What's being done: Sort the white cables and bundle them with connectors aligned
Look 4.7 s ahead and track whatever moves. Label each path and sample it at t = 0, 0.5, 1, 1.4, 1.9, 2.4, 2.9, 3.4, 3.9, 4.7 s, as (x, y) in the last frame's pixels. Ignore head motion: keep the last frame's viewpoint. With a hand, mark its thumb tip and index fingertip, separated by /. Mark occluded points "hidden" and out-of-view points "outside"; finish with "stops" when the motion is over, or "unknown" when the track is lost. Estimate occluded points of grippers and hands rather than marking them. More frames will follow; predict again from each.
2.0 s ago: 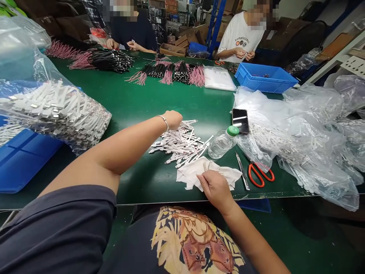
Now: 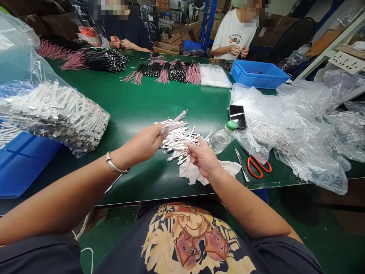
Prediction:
bundle of white cables: (170, 126) (182, 151) (183, 152) (209, 141) (180, 150) (183, 154) (180, 152) (171, 155) (176, 165) (162, 159)
left hand: (168, 134)/(166, 138) (188, 159)/(186, 155) (186, 162)/(180, 167) (169, 139)/(167, 147) (184, 162)/(183, 163) (184, 163)/(186, 164) (186, 163)/(187, 164) (181, 154)/(180, 155) (187, 164)/(188, 160) (174, 157)/(175, 158)
right hand: (188, 143)/(195, 135) (187, 137)/(174, 140) (194, 129)/(181, 135) (217, 125)/(200, 126) (182, 140)/(171, 143) (173, 153)/(170, 145) (176, 151)/(178, 142) (181, 144)/(166, 148) (183, 143)/(166, 151) (195, 149)/(178, 153)

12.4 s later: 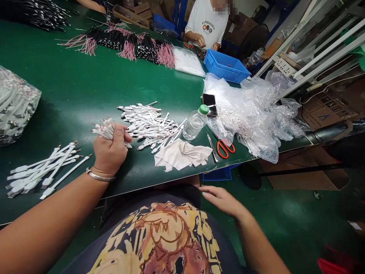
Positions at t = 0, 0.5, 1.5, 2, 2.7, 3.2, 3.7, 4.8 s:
bundle of white cables: (107, 132) (115, 135) (112, 154) (95, 167) (93, 165) (109, 176) (138, 204) (147, 200)
left hand: (121, 127)/(130, 131) (128, 131)/(135, 135) (128, 150)/(133, 153) (111, 157)/(116, 156) (111, 157)/(118, 157) (128, 169)/(138, 166) (148, 205)/(161, 203) (113, 193)/(125, 192)

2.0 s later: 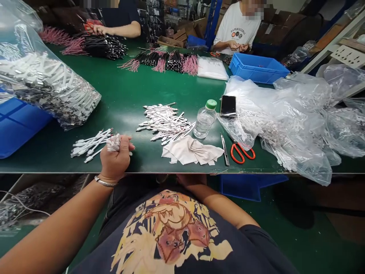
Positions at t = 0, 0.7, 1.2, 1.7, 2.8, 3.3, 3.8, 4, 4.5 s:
bundle of white cables: (115, 144) (113, 142) (120, 150) (138, 181) (147, 181) stops
left hand: (126, 138)/(132, 140) (125, 138)/(132, 141) (133, 147)/(143, 149) (144, 182)/(157, 186) (122, 166)/(132, 170) (137, 176)/(140, 185) (145, 179)/(148, 191) (145, 179)/(148, 190) (145, 179)/(150, 189)

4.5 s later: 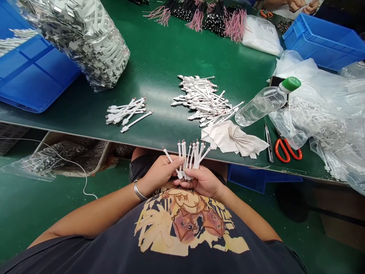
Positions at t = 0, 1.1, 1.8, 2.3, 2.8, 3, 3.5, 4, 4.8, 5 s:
bundle of white cables: (188, 160) (186, 160) (186, 161) (186, 161) (185, 165) (178, 157) (175, 160) stops
left hand: (185, 158)/(187, 169) (191, 162)/(189, 170) (190, 163)/(190, 166) (193, 165)/(195, 165) (199, 165)/(201, 164) (187, 150)/(188, 149) (180, 152)/(186, 148) (180, 152)/(186, 148) (179, 150)/(184, 145) (180, 150)/(185, 145)
right hand: (183, 170)/(177, 167) (181, 172)/(175, 169) (186, 167)/(175, 170) (182, 178)/(175, 176) (178, 185)/(175, 180) (188, 180)/(177, 180) (193, 164)/(190, 174) (190, 167)/(189, 175) (191, 164)/(193, 171) (186, 169)/(184, 171)

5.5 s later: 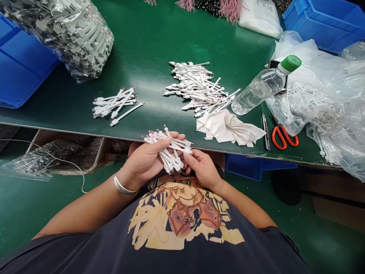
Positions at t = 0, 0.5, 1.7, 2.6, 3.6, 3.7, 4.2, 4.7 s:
bundle of white cables: (169, 150) (168, 147) (170, 144) (174, 145) (176, 141) (176, 141) (158, 104) (179, 143)
left hand: (173, 140)/(179, 135) (171, 136)/(175, 131) (170, 133)/(176, 128) (173, 134)/(179, 129) (176, 131)/(182, 125) (176, 131)/(181, 126) (174, 110)/(179, 101) (182, 166)/(203, 149)
right hand: (184, 156)/(182, 160) (180, 160)/(180, 167) (181, 158)/(177, 167) (182, 154)/(181, 155) (172, 164)/(173, 171) (172, 164)/(174, 172) (185, 160)/(171, 167) (177, 166)/(168, 158)

